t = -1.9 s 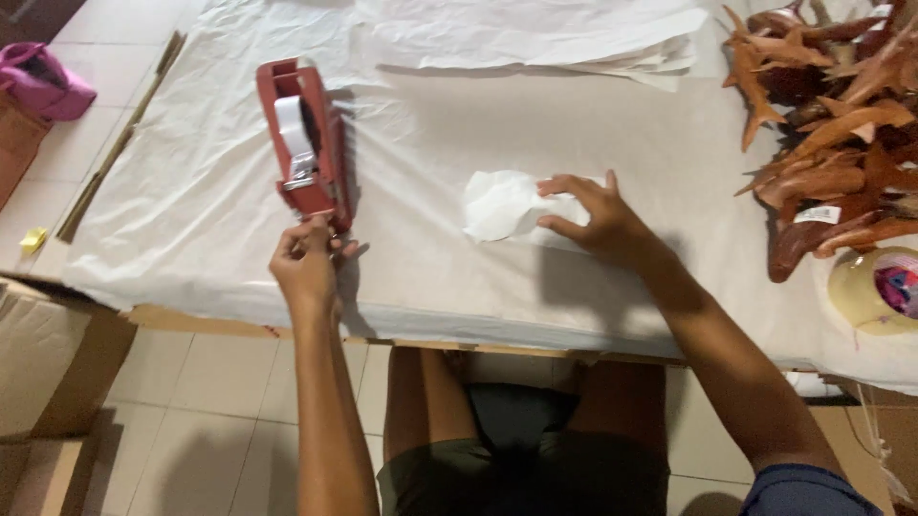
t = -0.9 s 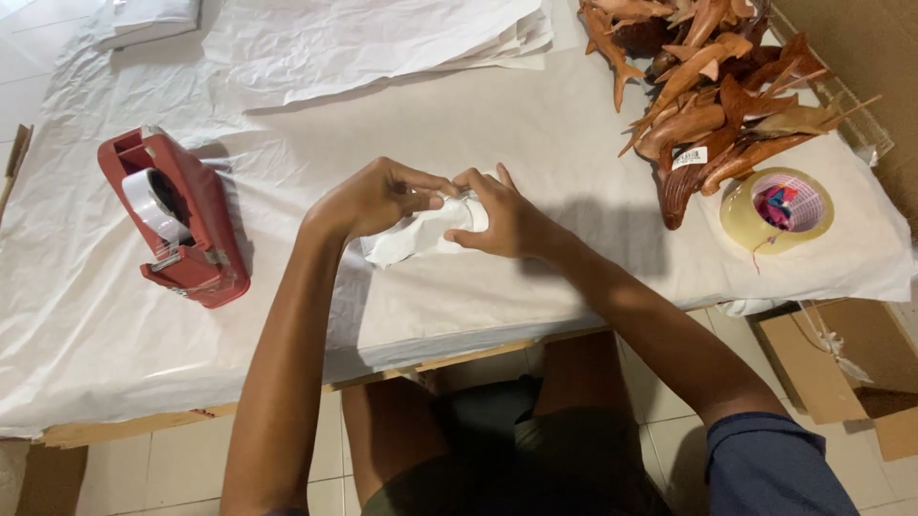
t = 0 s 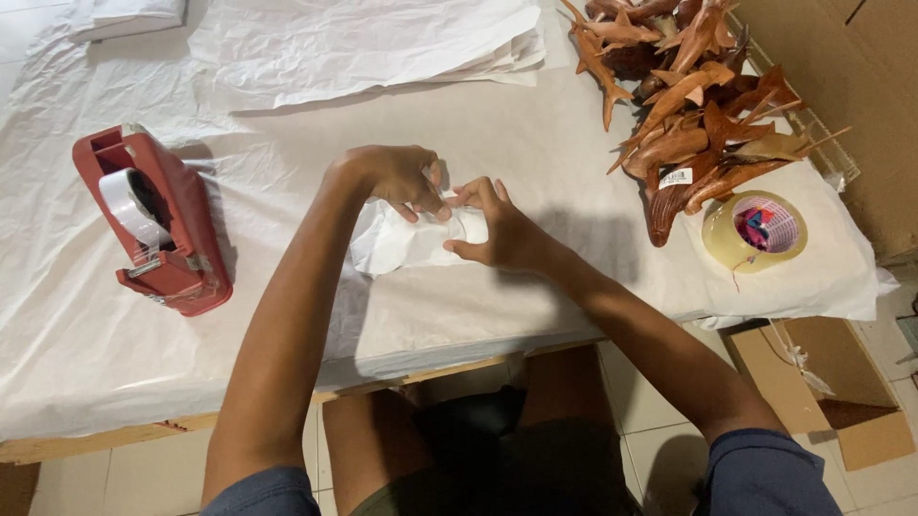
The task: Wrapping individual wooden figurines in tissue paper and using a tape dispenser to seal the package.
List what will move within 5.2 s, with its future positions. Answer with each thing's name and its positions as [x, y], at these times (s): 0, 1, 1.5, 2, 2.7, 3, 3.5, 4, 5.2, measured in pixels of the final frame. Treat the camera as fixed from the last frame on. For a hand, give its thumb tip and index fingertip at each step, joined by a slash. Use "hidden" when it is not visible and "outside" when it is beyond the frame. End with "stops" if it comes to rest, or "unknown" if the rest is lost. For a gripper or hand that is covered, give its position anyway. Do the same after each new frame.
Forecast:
strip of clear tape: [452, 208] [450, 225] [453, 236] hidden hidden hidden hidden hidden hidden
left hand: [448, 225]/[440, 193] [443, 231]/[431, 197] [453, 243]/[439, 201] [434, 229]/[441, 219] [400, 252]/[397, 209] [400, 251]/[402, 209] [393, 258]/[396, 213] stops
right hand: [452, 249]/[464, 208] [456, 250]/[451, 226] [471, 252]/[458, 233] [457, 223]/[450, 215] [433, 232]/[423, 211] [438, 241]/[433, 216] [443, 229]/[439, 215] [441, 223]/[434, 212] [467, 259]/[450, 229]

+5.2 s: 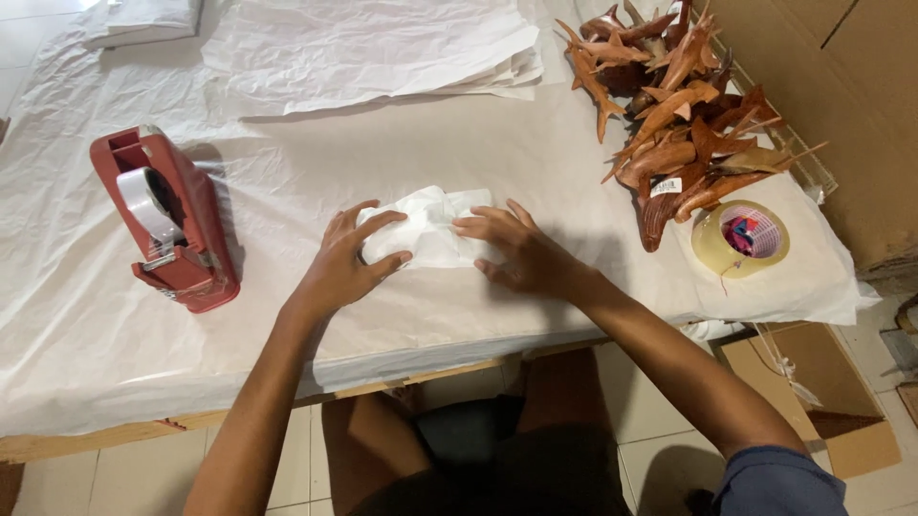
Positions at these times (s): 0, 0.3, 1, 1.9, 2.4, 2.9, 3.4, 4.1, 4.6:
white tissue-wrapped package: [427, 228] [428, 229] [432, 227] [437, 224] [419, 216] [424, 227] [425, 232] [340, 218] [311, 196]
left hand: [403, 260]/[406, 217] [404, 259]/[406, 218] [405, 259]/[399, 206] [398, 228]/[361, 216] [394, 235]/[350, 207] [389, 235]/[349, 213] [390, 240]/[347, 206] [280, 238]/[242, 201] [272, 223]/[233, 218]
right hand: [477, 263]/[460, 234] [466, 225]/[451, 213] [469, 225]/[460, 208] [482, 221]/[489, 199] [488, 203]/[486, 193] [184, 293]/[211, 206] [147, 289]/[192, 206] [452, 223]/[447, 192] [499, 264]/[491, 236]

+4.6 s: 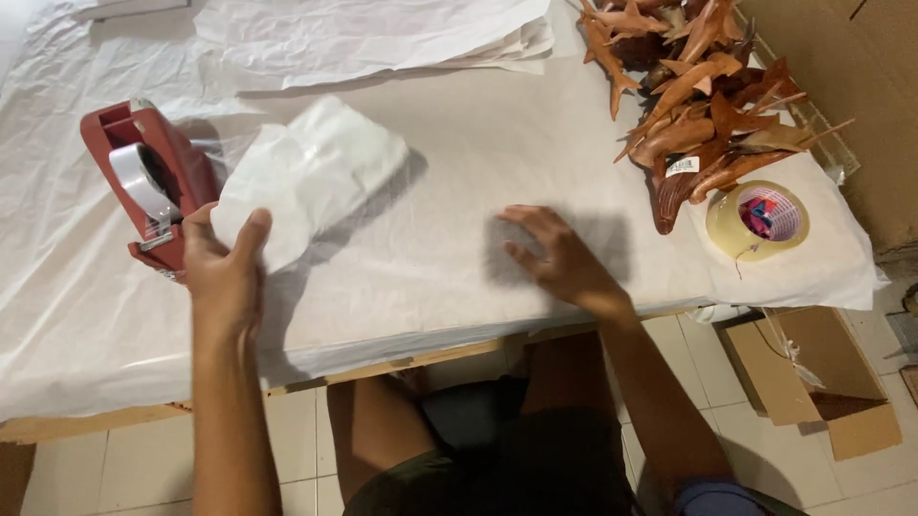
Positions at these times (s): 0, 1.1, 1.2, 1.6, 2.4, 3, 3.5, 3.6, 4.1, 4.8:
white tissue-wrapped package: [310, 179] [257, 169] [254, 172] [236, 165] [243, 204] stops
red tape dispenser: [149, 188] [148, 190] [148, 192] [136, 198] [53, 241] hidden hidden hidden hidden hidden
dark wooden whale with barcode: [674, 183] [674, 183] [674, 183] [674, 183] [674, 183] [674, 183] [708, 176] [730, 172] [763, 164] [689, 174]
light wooden hammerhead shark: [688, 85] [688, 85] [688, 85] [688, 85] [688, 85] [688, 85] [688, 85] [690, 84] [677, 70] [667, 50]
left hand: [269, 209]/[229, 203] [218, 222]/[105, 233] [229, 225]/[119, 236] [203, 229]/[143, 254] [27, 288]/[31, 241] [518, 207]/[518, 190] [650, 150]/[658, 125] [644, 142]/[655, 125] [631, 127]/[633, 114] [628, 119]/[624, 106]
right hand: [505, 248]/[496, 220] [287, 246]/[275, 156] [275, 248]/[257, 157] [254, 229]/[221, 164] [258, 273]/[216, 195] [681, 190]/[722, 152] [692, 182]/[728, 143] [714, 182]/[743, 141] [793, 174]/[789, 141] [661, 193]/[678, 160]

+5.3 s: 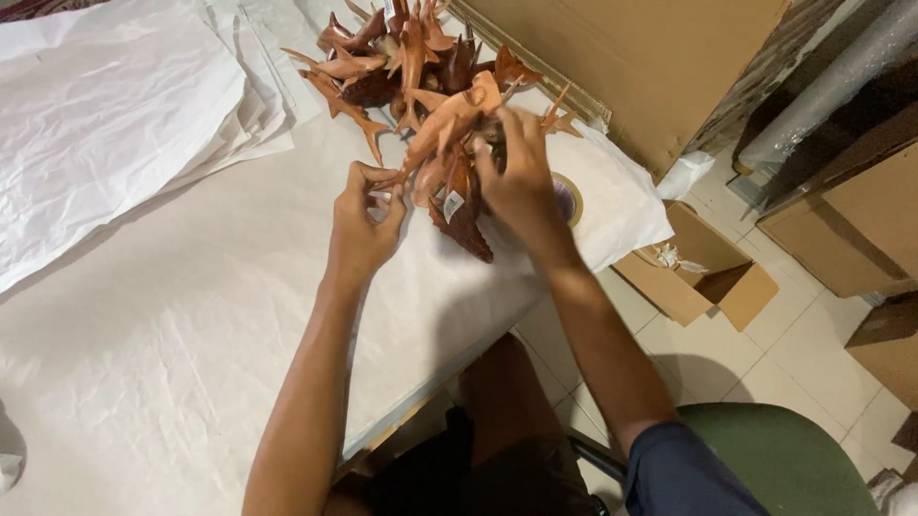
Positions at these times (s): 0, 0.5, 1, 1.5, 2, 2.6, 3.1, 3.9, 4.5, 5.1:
light wooden hammerhead shark: [440, 125] [412, 114] [411, 113] [419, 119] [418, 123] [420, 124] [430, 124] [428, 134] [431, 125] [387, 110]
pale tan wooden fish figurine: [548, 125] [505, 126] [531, 63] [523, 51] [481, 143] [487, 136] [493, 165] stops
reddish wooden hammerhead shark: [413, 52] [413, 52] [413, 52] [413, 52] [413, 52] [413, 52] [413, 52] [411, 52] outside [497, 15]
left hand: [399, 189]/[391, 179] [385, 182]/[379, 174] [384, 180]/[379, 173] [391, 183]/[386, 175] [390, 185]/[387, 175] [395, 185]/[389, 173] [404, 194]/[395, 179] [407, 195]/[400, 183] [411, 201]/[402, 184] [379, 175]/[374, 164]
right hand: [481, 142]/[487, 108] [495, 138]/[481, 125] [528, 53]/[508, 44] [529, 42]/[516, 15] [471, 155]/[459, 141] [477, 177]/[461, 176] [469, 85]/[455, 66] [407, 67]/[418, 63] [465, 30]/outside [501, 20]/[494, 21]

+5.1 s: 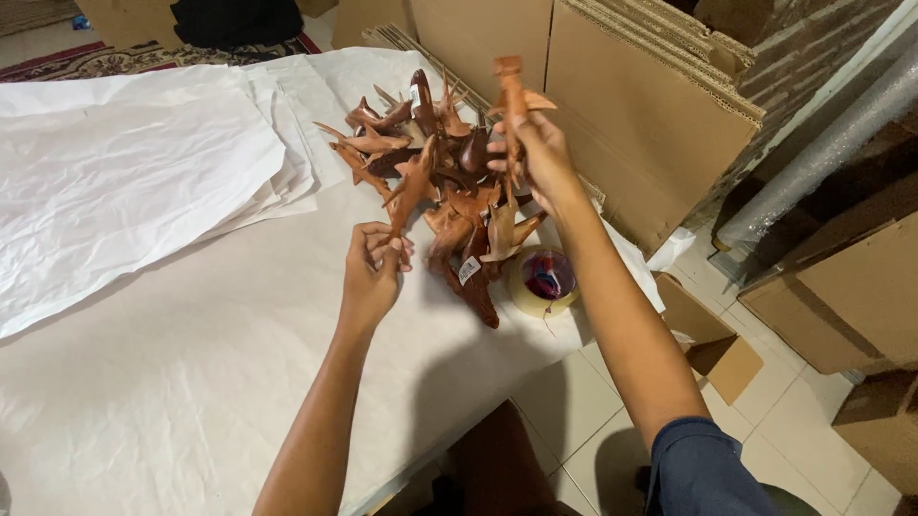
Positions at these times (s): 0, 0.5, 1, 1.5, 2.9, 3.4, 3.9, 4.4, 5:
light wooden hammerhead shark: [413, 186] [415, 182] [405, 177] [407, 181] [363, 205] stops
reddish wooden hammerhead shark: [514, 115] [456, 161] [454, 184] stops
glossy brown wooden whale: [473, 152] [470, 151] [467, 151] [476, 129] [438, 190] [440, 188] [420, 201] [317, 288] [207, 447]
white tissue paper sheet: [132, 178] [132, 178] [132, 178] [132, 178] [59, 210] [95, 252] [232, 394] [285, 417] [269, 423]
left hand: [398, 241]/[394, 230] [404, 239]/[395, 235] [404, 242]/[399, 234] [404, 242]/[400, 228] [137, 255]/[151, 250] [195, 294]/[213, 270] [334, 475]/[342, 433] [371, 504]/[375, 456] [365, 500]/[360, 468]
right hand: [515, 117]/[509, 117] [446, 175]/[464, 159] [492, 161]/[459, 144] [493, 141]/[466, 116] [458, 189]/[445, 139] [458, 186]/[446, 139] [436, 197]/[429, 149] [369, 296]/[309, 237] [246, 433]/[192, 438]

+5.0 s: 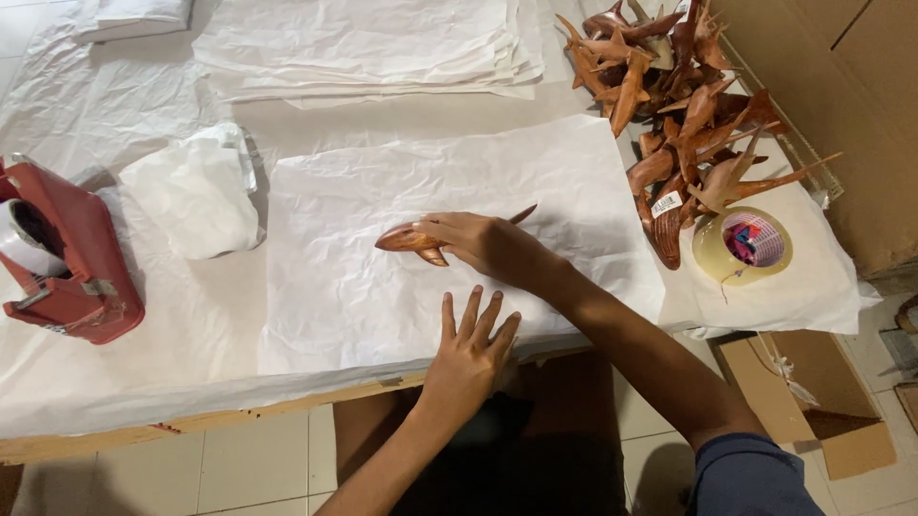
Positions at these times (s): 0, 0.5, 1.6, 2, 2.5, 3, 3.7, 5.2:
glossy brown wooden whale: [433, 236] [434, 240] [438, 227] [421, 212] hidden hidden hidden hidden
white tissue paper sheet: [456, 251] [457, 248] [457, 234] [458, 211] [457, 198] [449, 197] [444, 194] [444, 213]
left hand: [506, 344]/[516, 316] [432, 263]/[414, 230] [424, 248]/[422, 205] [416, 241]/[411, 232] [396, 210]/[391, 207] [360, 206]/[351, 194] [433, 164]/[430, 136] [440, 241]/[459, 195]
right hand: [447, 246]/[418, 228] [442, 254]/[419, 198] [487, 281]/[491, 274] [472, 206]/[476, 202] [440, 238]/[427, 213] [443, 237]/[425, 199] [444, 233]/[429, 191] [469, 227]/[456, 188]

